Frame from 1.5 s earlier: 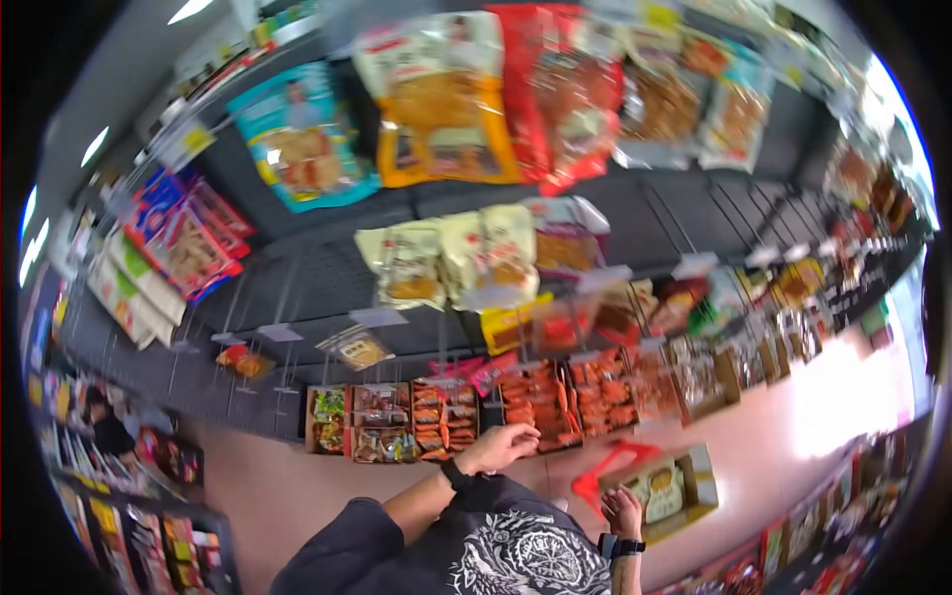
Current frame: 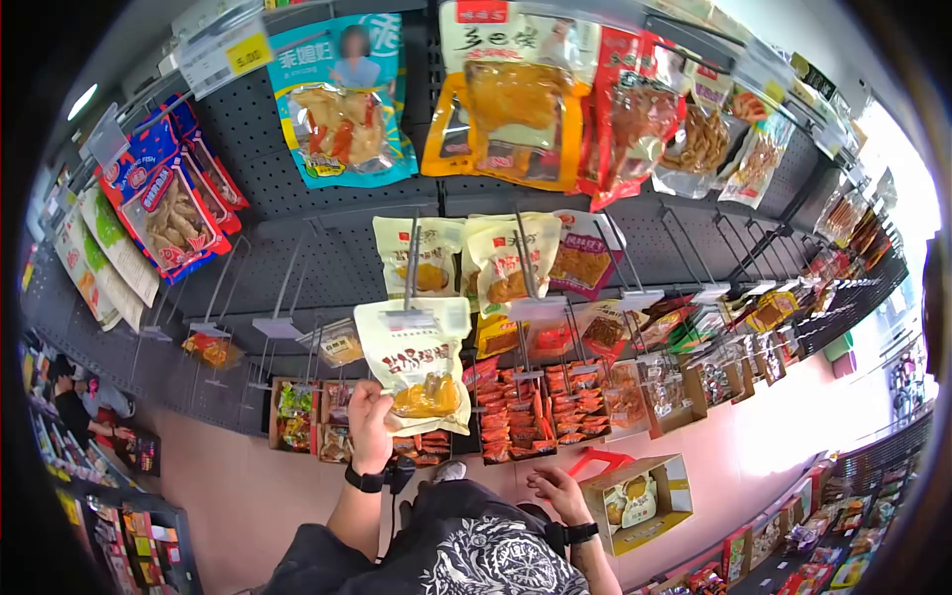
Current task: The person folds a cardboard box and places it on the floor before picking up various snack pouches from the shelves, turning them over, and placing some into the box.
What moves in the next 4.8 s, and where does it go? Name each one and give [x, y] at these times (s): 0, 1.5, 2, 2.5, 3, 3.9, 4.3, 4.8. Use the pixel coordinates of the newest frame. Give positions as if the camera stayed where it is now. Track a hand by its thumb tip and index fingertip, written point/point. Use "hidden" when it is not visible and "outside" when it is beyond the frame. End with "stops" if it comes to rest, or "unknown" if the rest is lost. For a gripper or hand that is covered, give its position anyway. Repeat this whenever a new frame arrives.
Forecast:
cream pouch of yellow chicken: [416, 364] [646, 504] hidden hidden hidden hidden hidden hidden
cream pouch of yellow chicken: [419, 256] [419, 256] [424, 259] [418, 272] [423, 274] [409, 369] [501, 445] [641, 499]
left hand: [388, 396]/[379, 395] [523, 453]/[530, 444] [397, 289]/[385, 273] [376, 292]/[376, 290] [387, 300]/[385, 298] [375, 401]/[371, 390] [492, 463]/[491, 457] [631, 496]/[635, 481]
right hand: [536, 480]/[533, 470] [596, 501]/[593, 493] [452, 324]/[465, 301] [413, 496]/[384, 465] [455, 541]/[426, 500] [615, 532]/[615, 513] [616, 533]/[617, 505] [652, 525]/[666, 522]

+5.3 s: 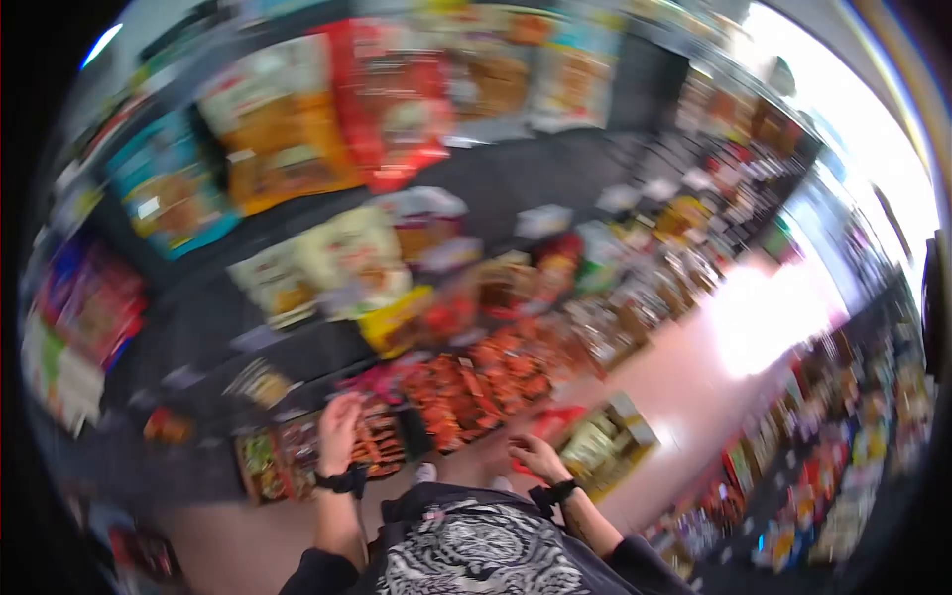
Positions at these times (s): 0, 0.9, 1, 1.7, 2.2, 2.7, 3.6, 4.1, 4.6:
cream pouch of yellow chicken: [277, 283] [263, 318] [257, 335] [401, 410] [619, 442] [597, 439] hidden hidden hidden
cream pouch of brown chicken with red lettering: [357, 262] [357, 262] [357, 262] [357, 262] [357, 262] [357, 262] [365, 312] [418, 382] [622, 430]
left hand: [355, 404]/[358, 397] [256, 341]/[263, 345] [253, 361]/[262, 364] [361, 444]/[367, 436] [469, 471]/[470, 463] [383, 363]/[377, 354] [348, 367]/[334, 341] [408, 437]/[399, 416] [598, 451]/[599, 441]
right hand: [510, 450]/[510, 438] [305, 363]/[321, 334] [294, 380]/[299, 357] [418, 448]/[420, 424] [607, 468]/[617, 455] [490, 433]/[484, 411] [402, 341]/[405, 326] [458, 421]/[454, 402] [618, 454]/[623, 445]

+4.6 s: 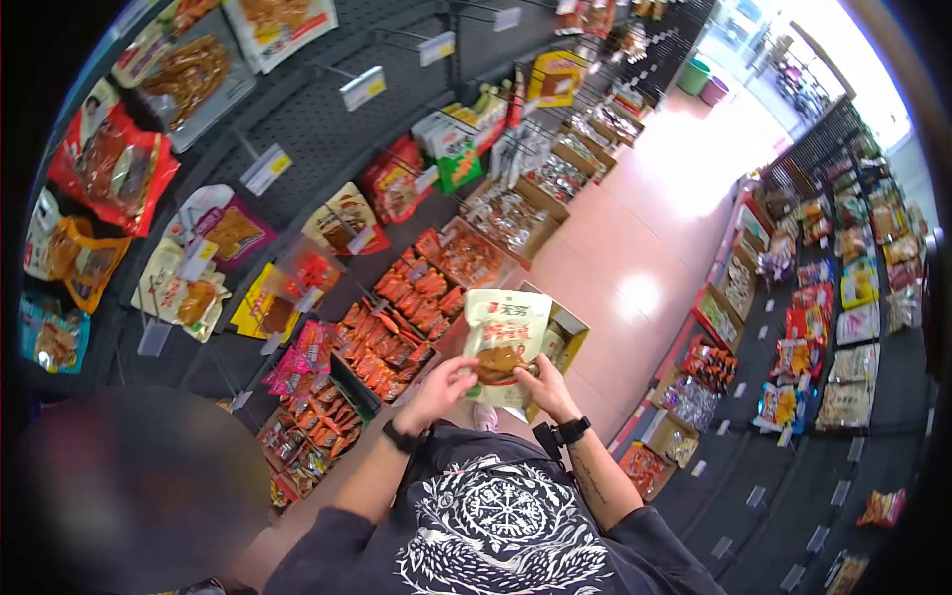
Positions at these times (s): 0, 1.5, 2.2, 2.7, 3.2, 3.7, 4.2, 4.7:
cream pouch of brown chicken with red lettering: [181, 290] [206, 313] [277, 386] [513, 357] [516, 346] stops
cream pouch of yellow chicken with green seal: hidden [178, 282] [178, 282] [178, 282] [178, 282] [186, 288] [204, 356] [297, 367]
left hand: [473, 382]/[478, 367] [200, 372]/[191, 356] [276, 442]/[266, 423] [432, 436]/[429, 406] [288, 397]/[284, 377] [200, 330]/[184, 321] [217, 414]/[206, 388] [299, 421]/[290, 399]
right hand: [515, 372]/[525, 357] [220, 331]/[219, 312] [300, 402]/[296, 378] [534, 391]/[547, 370] [385, 376]/[386, 359] [198, 302]/[203, 265] [233, 362]/[237, 337] [317, 381]/[318, 346]

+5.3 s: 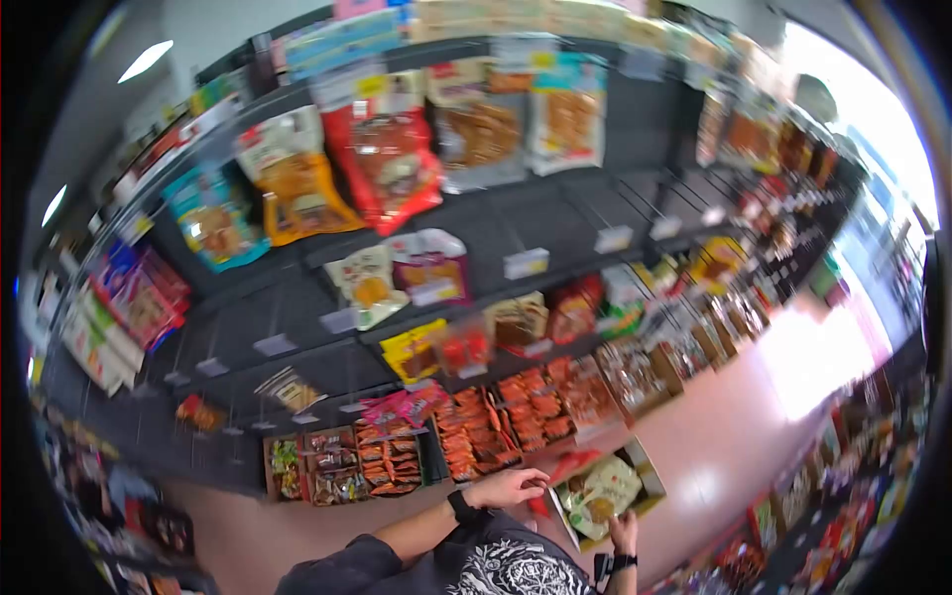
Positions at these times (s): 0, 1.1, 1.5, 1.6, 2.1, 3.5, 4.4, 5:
small cream pouch of chicken wings: [367, 286] [366, 297] [366, 358] [371, 358] [378, 362] hidden hidden hidden
purple and white dried tofu pouch: [428, 268] [428, 268] [428, 268] [428, 268] [428, 268] [428, 268] [439, 351] [556, 463]
left hand: [538, 490]/[543, 479] [363, 342]/[351, 320] [351, 402]/[352, 391] [358, 410]/[356, 398] [372, 417]/[360, 396] [413, 297]/[396, 282] [410, 366]/[409, 357] [518, 486]/[515, 474]
right hand: [607, 515]/[620, 504] [386, 319]/[392, 312] [392, 382]/[402, 368] [398, 390]/[405, 375] [414, 384]/[414, 373] [456, 305]/[469, 286] [475, 354]/[478, 350] [582, 469]/[578, 460]

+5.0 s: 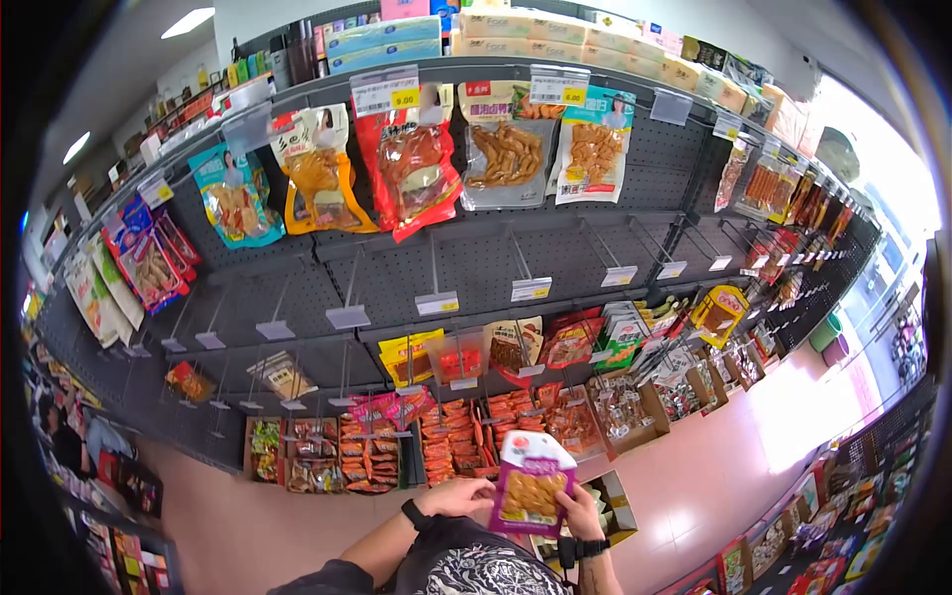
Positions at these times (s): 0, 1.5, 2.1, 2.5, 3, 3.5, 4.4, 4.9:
purple and white dried tofu pouch: [533, 485] [580, 506] [547, 488] [488, 431] [448, 372] [439, 335] [438, 281] [438, 281]
left hand: [492, 502]/[491, 489] [464, 467]/[469, 457] [493, 502]/[490, 486] [469, 424]/[473, 412] [430, 373]/[435, 365] [418, 327]/[423, 327] [394, 348]/[394, 338] [473, 479]/[476, 476]
right hand: [557, 494]/[554, 485] [577, 510]/[573, 515] [566, 513]/[565, 496] [522, 478]/[521, 464] [473, 349]/[471, 342] [465, 312]/[463, 304] [551, 530]/[558, 529] [571, 517]/[584, 521]

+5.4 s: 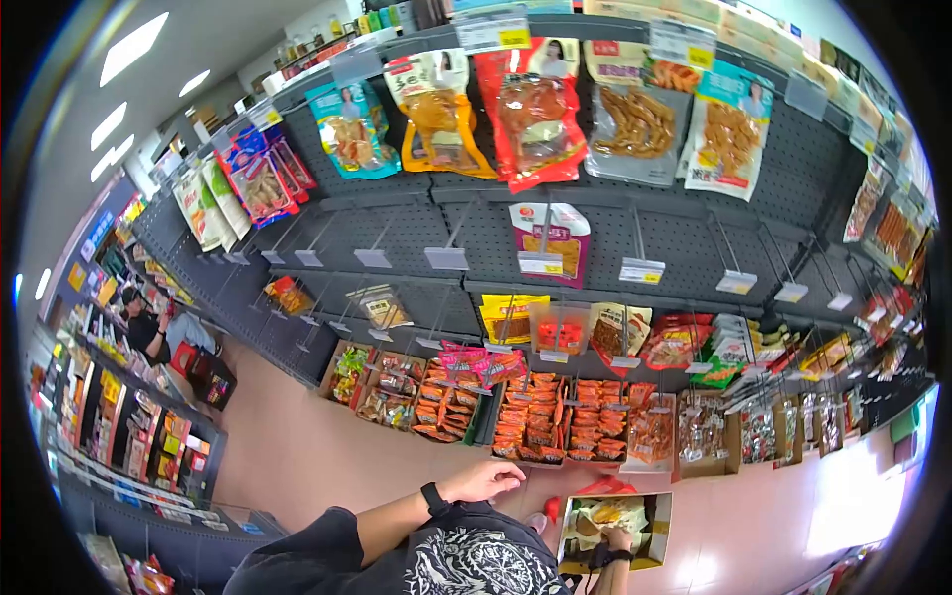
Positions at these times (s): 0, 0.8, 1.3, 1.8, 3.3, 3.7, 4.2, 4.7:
cream pouch of yellow chicken with green seal: hidden [574, 500] [574, 500] [574, 500] [597, 449] [476, 345] [437, 284] [446, 292]
small cream pouch of chicken wings: [607, 518] [463, 334] [469, 291] [476, 251] [484, 239] stops
left hand: [517, 483]/[522, 479] [444, 313]/[454, 305] [441, 283]/[448, 275] [455, 242]/[460, 241] [497, 436]/[502, 432] [451, 336]/[470, 341] [432, 295]/[445, 296] [443, 305]/[452, 305]
right hand: [604, 532]/[608, 529] [459, 378]/[487, 350] [444, 303]/[460, 272] [444, 289]/[451, 261] [618, 474]/[621, 467] [527, 357]/[524, 355] [445, 310]/[453, 282] [448, 312]/[461, 286]

